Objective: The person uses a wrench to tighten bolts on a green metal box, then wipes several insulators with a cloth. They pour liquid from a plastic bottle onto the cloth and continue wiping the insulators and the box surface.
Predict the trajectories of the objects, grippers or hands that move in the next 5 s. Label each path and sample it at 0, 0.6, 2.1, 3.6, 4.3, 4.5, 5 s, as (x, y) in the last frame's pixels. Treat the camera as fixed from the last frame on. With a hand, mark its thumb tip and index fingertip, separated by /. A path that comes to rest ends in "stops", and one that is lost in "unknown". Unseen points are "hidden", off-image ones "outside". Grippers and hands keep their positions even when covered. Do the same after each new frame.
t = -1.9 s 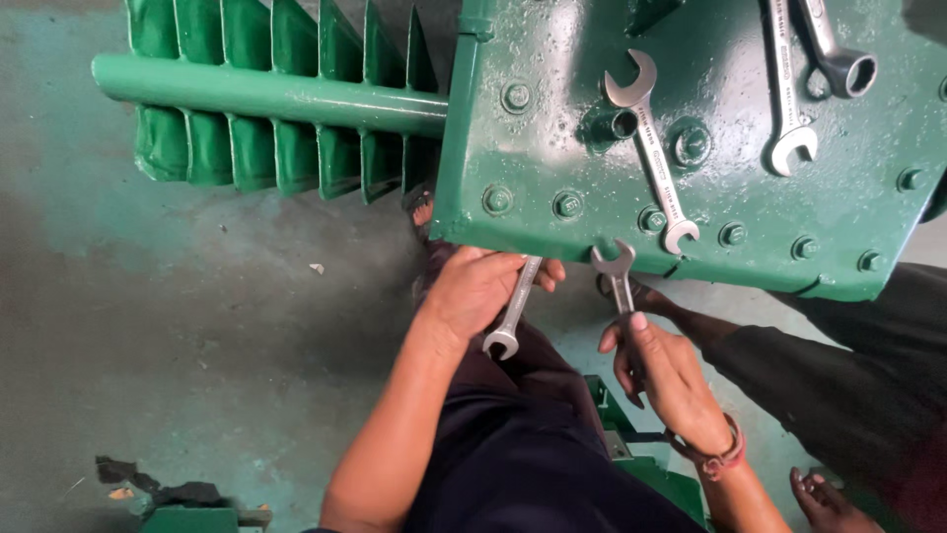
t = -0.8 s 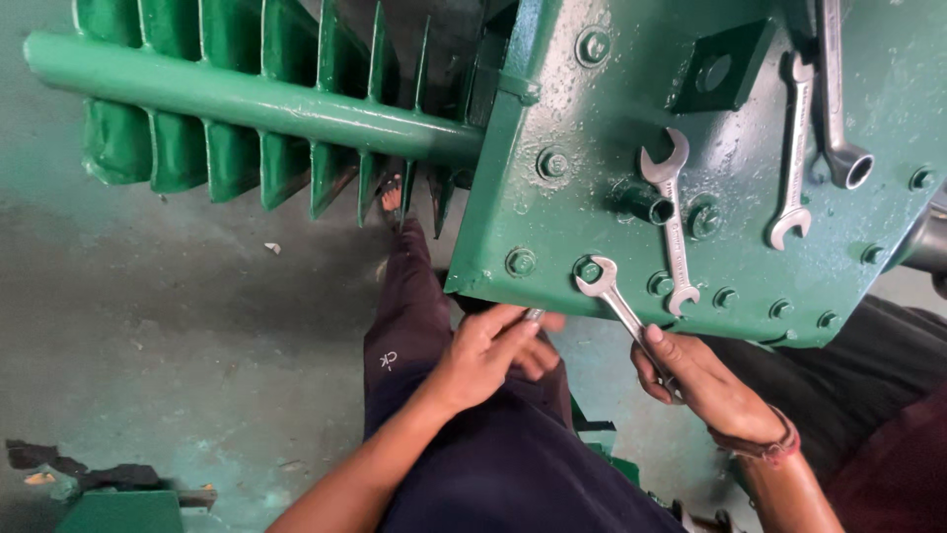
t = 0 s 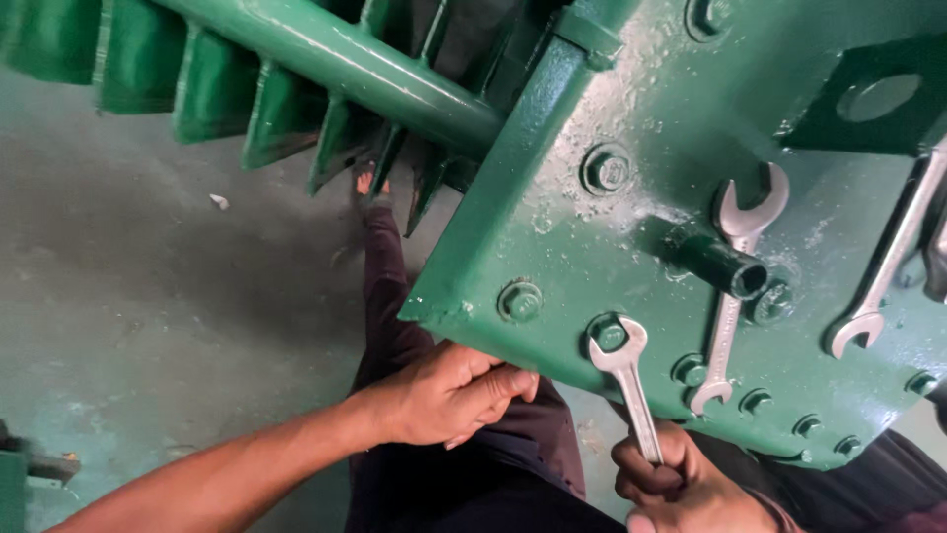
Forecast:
small silver open-ended wrench: (443, 360) (405, 352) (510, 419) (564, 405) (608, 439) (597, 436) (437, 387)
silver open-ended wrench: (641, 415) (717, 417) (610, 436) (687, 446) (681, 437) (675, 423) (694, 436)
left hand: (523, 375)/(520, 400) (410, 368)/(401, 394) (575, 349)/(576, 380) (617, 355)/(624, 376) (625, 360)/(638, 378) (628, 344)/(635, 363) (447, 350)/(464, 323)
right hand: (642, 527)/(684, 484) (626, 447)/(701, 474) (628, 427)/(598, 490) (700, 429)/(691, 489) (708, 436)/(683, 493) (698, 423)/(673, 479) (714, 452)/(695, 499)

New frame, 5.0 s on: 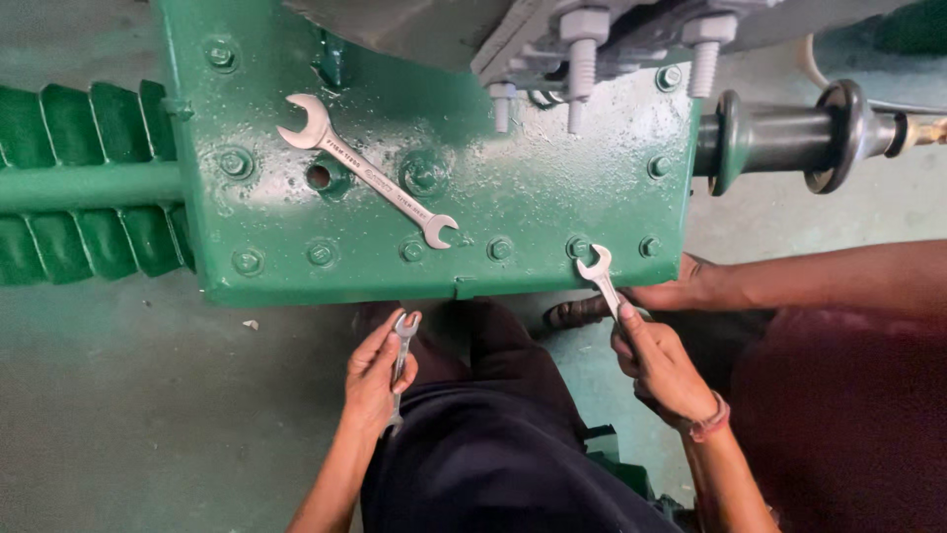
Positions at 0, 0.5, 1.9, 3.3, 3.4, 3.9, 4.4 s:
small silver open-ended wrench: (400, 367) (304, 398) (236, 240) (209, 255) (238, 190) (220, 187) (210, 155)
silver open-ended wrench: (617, 311) (581, 304) (344, 347) (277, 355) (275, 351) (240, 330) (269, 242)
left hand: (393, 336)/(401, 311) (283, 353)/(289, 322) (293, 226)/(307, 234) (280, 252)/(266, 249) (277, 252)/(260, 251) (252, 145)/(280, 149) (285, 147)/(288, 151)
right hand: (637, 315)/(644, 364) (583, 311)/(561, 343) (351, 347)/(317, 401) (301, 358)/(237, 395) (297, 353)/(227, 388) (265, 335)/(208, 351) (298, 235)/(234, 273)

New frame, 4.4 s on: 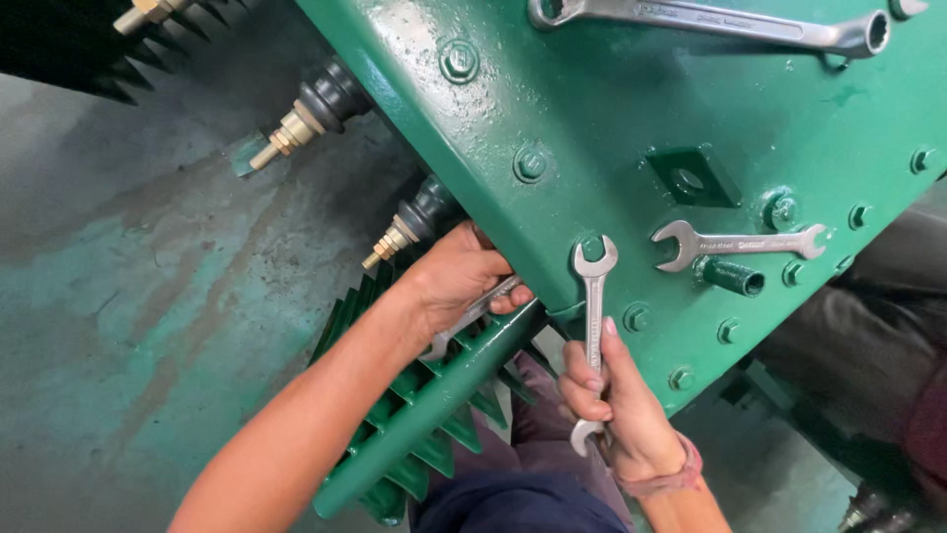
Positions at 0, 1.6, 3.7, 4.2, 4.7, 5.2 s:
small silver open-ended wrench: (473, 312) (468, 362) (376, 202) (402, 200) (335, 259) (386, 311)
silver open-ended wrench: (593, 345) (569, 317) hidden hidden hidden (675, 187)
left hand: (534, 263)/(542, 264) (559, 318)/(568, 321) (345, 263)/(338, 257) (407, 216)/(408, 206) (357, 301)/(355, 307) (376, 336)/(358, 345)
right hand: (607, 323)/(596, 389) (556, 415)/(532, 414) unknown

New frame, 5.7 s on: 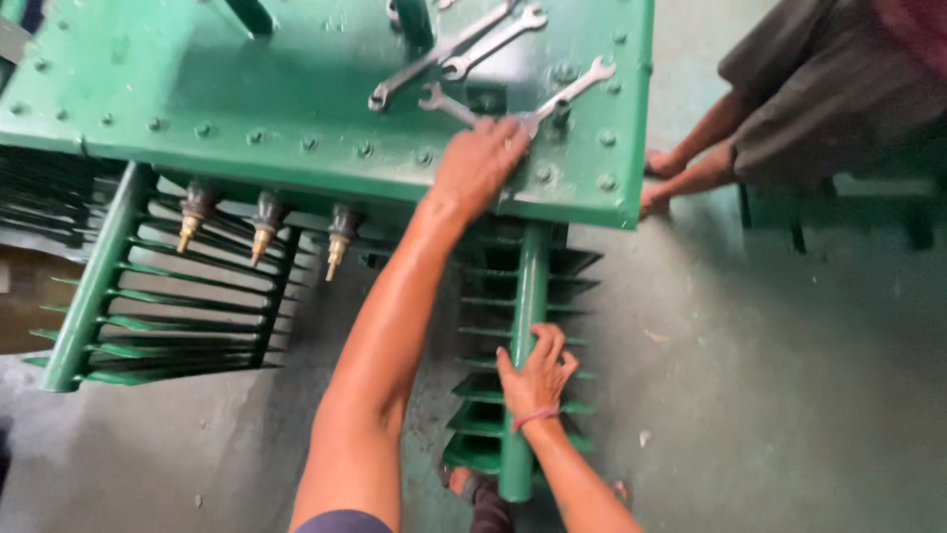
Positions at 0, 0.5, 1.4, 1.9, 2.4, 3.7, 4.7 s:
left hand: (497, 151)/(512, 130) (521, 238)/(519, 220) outside outside outside outside outside
right hand: (501, 350)/(536, 323) (510, 358)/(541, 327) outside outside outside outside outside

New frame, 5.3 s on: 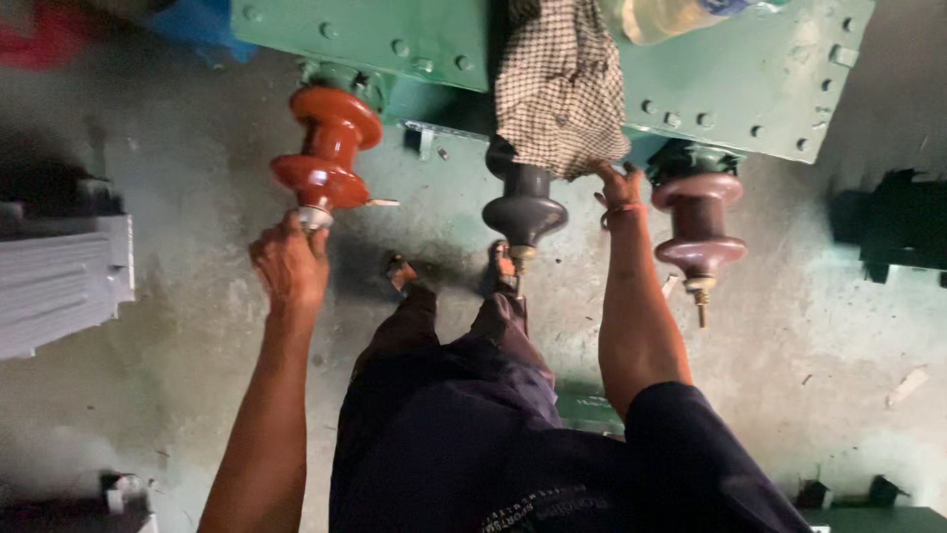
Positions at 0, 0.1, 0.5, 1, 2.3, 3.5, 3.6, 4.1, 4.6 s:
checkered cloth: (559, 89) (558, 84) (519, 84) (501, 235) (559, 305) (587, 302) (590, 296) (567, 257) (551, 245)
left hand: (324, 229)/(302, 220) (327, 230)/(303, 219) (391, 165)/(380, 146) (532, 65)/(531, 36) (520, 215)/(512, 198) (506, 247)/(478, 222) (509, 244)/(487, 231) (489, 223)/(464, 245) (498, 253)/(477, 249)
right hand: (585, 143)/(612, 142) (592, 136)/(598, 145) (577, 172)/(590, 144) (557, 307)/(564, 286) (549, 325)/(556, 298) (588, 301)/(584, 272) (577, 293)/(562, 269) (560, 253)/(556, 238) (555, 263)/(539, 230)

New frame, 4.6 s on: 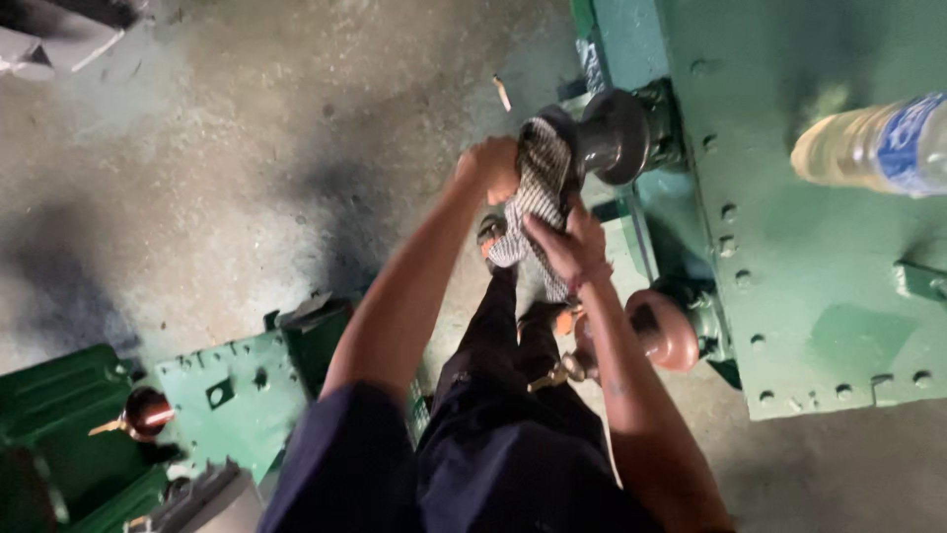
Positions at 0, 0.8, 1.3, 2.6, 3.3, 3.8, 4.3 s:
checkered cloth: (539, 192) (541, 248) (553, 239) (598, 179) (533, 162) (536, 194) (544, 196)
left hand: (509, 181)/(503, 160) (513, 222)/(499, 184) (532, 179)/(527, 153) (610, 184)/(575, 147) (584, 146)/(547, 119) (587, 126)/(555, 130) (599, 156)/(564, 127)
right hand: (526, 234)/(551, 210) (538, 284)/(555, 258) (554, 259)/(577, 234) (594, 260)/(592, 237) (759, 304)/(805, 303) (741, 302)/(785, 293) (756, 293)/(802, 284)

